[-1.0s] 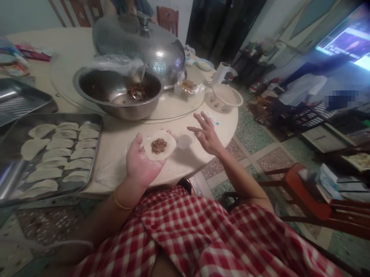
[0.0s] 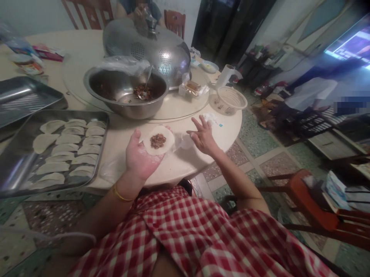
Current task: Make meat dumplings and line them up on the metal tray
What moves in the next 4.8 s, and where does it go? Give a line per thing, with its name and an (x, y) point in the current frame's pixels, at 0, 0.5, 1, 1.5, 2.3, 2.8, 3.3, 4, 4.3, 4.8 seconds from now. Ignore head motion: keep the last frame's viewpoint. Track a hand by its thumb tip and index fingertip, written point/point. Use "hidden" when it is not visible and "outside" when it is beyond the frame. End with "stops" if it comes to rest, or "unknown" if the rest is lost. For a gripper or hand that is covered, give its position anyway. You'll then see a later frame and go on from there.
dumpling wrapper with meat filling: (158, 141) (159, 143) (150, 140) (149, 136) (156, 139) (154, 138) (152, 138) (156, 139) (157, 141) (155, 138)
left hand: (140, 129)/(162, 126) (145, 130)/(164, 126) (131, 130)/(152, 126) (122, 129)/(149, 120) (136, 128)/(160, 125) (129, 127)/(156, 121) (128, 125)/(154, 121) (134, 125)/(159, 121) (135, 126)/(161, 124) (131, 126)/(157, 121)
right hand: (187, 134)/(184, 134) (153, 148)/(151, 142) (145, 167)/(141, 147) (178, 155)/(173, 142) (150, 170)/(144, 146) (164, 166)/(157, 148) (170, 153)/(165, 137) (186, 130)/(172, 138) (186, 121)/(173, 132) (181, 139)/(174, 136)

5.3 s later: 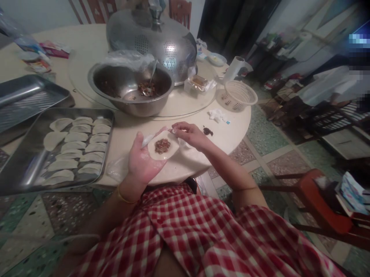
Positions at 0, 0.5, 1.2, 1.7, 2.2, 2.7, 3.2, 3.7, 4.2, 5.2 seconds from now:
dumpling wrapper with meat filling: (162, 145) (163, 147) (159, 149) (149, 142) (155, 143) (161, 147) (159, 155) (163, 158) (163, 159) (163, 156)
left hand: (143, 131)/(164, 127) (144, 132)/(163, 128) (139, 136)/(156, 132) (123, 131)/(156, 127) (126, 128)/(161, 124) (143, 134)/(167, 130) (160, 143)/(166, 140) (168, 148)/(166, 150) (162, 148)/(166, 139) (158, 153)/(160, 154)
right hand: (171, 131)/(173, 136) (167, 134)/(168, 134) (145, 140)/(146, 143) (172, 145)/(166, 137) (171, 147)/(170, 144) (167, 159)/(163, 165) (164, 162)/(162, 162) (168, 156)/(166, 156) (166, 156)/(164, 146) (168, 157)/(163, 149)

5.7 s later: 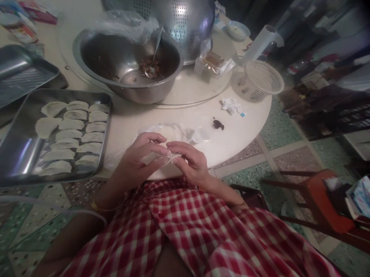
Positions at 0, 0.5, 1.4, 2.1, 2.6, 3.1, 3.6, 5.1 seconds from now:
dumpling wrapper with meat filling: (166, 158) (167, 155) (167, 147) (165, 148) (164, 149) (166, 149) (163, 149) (158, 152)
left hand: (164, 158)/(168, 154) (165, 150)/(167, 151) (163, 146)/(163, 146) (164, 147)/(164, 150) (165, 146)/(165, 145) (165, 146)/(165, 147) (165, 145)/(166, 147) (155, 148)/(156, 150)
right hand: (171, 160)/(165, 153) (172, 157)/(166, 151) (176, 147)/(170, 147) (172, 148)/(166, 145) (170, 152)/(162, 148) (172, 148)/(166, 147) (168, 152)/(164, 139) (164, 150)/(156, 151)

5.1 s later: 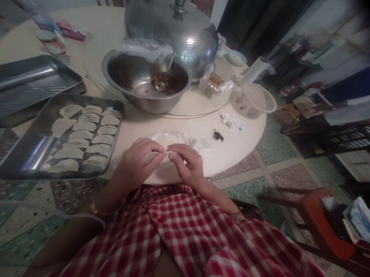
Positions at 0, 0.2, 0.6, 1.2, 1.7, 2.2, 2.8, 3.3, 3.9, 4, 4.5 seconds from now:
left hand: (163, 152)/(163, 155) (163, 151)/(163, 155) (166, 152)/(164, 152) (162, 151)/(164, 155) (160, 156)/(162, 157) (163, 159)/(162, 157) (160, 157)/(160, 160) (161, 157)/(161, 158) (164, 154)/(162, 153) (162, 152)/(161, 153) (165, 156)/(167, 139)
right hand: (171, 154)/(165, 154) (172, 153)/(166, 151) (172, 149)/(166, 148) (169, 155)/(167, 154) (175, 159)/(171, 155) (175, 160)/(170, 155) (171, 156)/(167, 154) (169, 159)/(165, 157) (170, 153)/(167, 150) (170, 154)/(166, 151) (167, 153)/(166, 143)

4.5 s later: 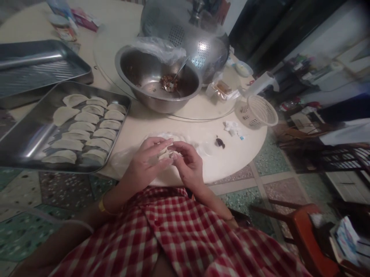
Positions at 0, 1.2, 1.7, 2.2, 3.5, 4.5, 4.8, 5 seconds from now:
dumpling wrapper with meat filling: (166, 155) (171, 151) (166, 153) (170, 153) (175, 152) stops
left hand: (169, 157)/(173, 141) (170, 155)/(167, 152) (166, 151)/(166, 145) (164, 150)/(166, 148) (176, 155)/(176, 153) (171, 149)/(173, 147) (172, 152)/(174, 148) (173, 153)/(174, 150)
right hand: (173, 155)/(172, 145) (179, 146)/(179, 149) (179, 153)/(171, 152) (185, 156)/(183, 156) (184, 149)/(183, 152) (184, 158)/(184, 153) (185, 155)/(183, 159) (184, 155)/(183, 157)

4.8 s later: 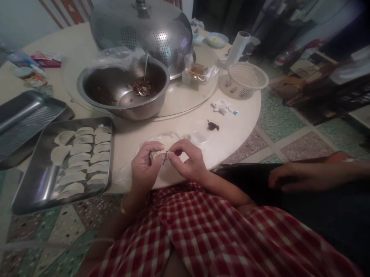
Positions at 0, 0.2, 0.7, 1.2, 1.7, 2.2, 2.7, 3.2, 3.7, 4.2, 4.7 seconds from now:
dumpling wrapper with meat filling: (161, 155) (161, 155) (163, 155) (169, 156) (174, 157) (179, 157) (172, 164) (165, 171) (162, 175) (165, 172) (166, 168)
left hand: (161, 154)/(161, 150) (162, 154)/(162, 151) (165, 153)/(165, 152) (176, 161)/(179, 157) (183, 164)/(183, 163) (177, 159)/(181, 157) (178, 167)/(179, 166) (165, 171)/(167, 169) (163, 177)/(166, 165) (160, 172)/(161, 163) (155, 171)/(157, 169)
right hand: (169, 153)/(170, 157) (169, 154)/(170, 156) (178, 144)/(170, 141) (178, 139)/(164, 137) (180, 138)/(165, 135) (181, 139)/(167, 136) (174, 142)/(157, 140) (171, 146)/(150, 145) (165, 148)/(146, 149) (168, 145)/(149, 144) (170, 145)/(153, 140)

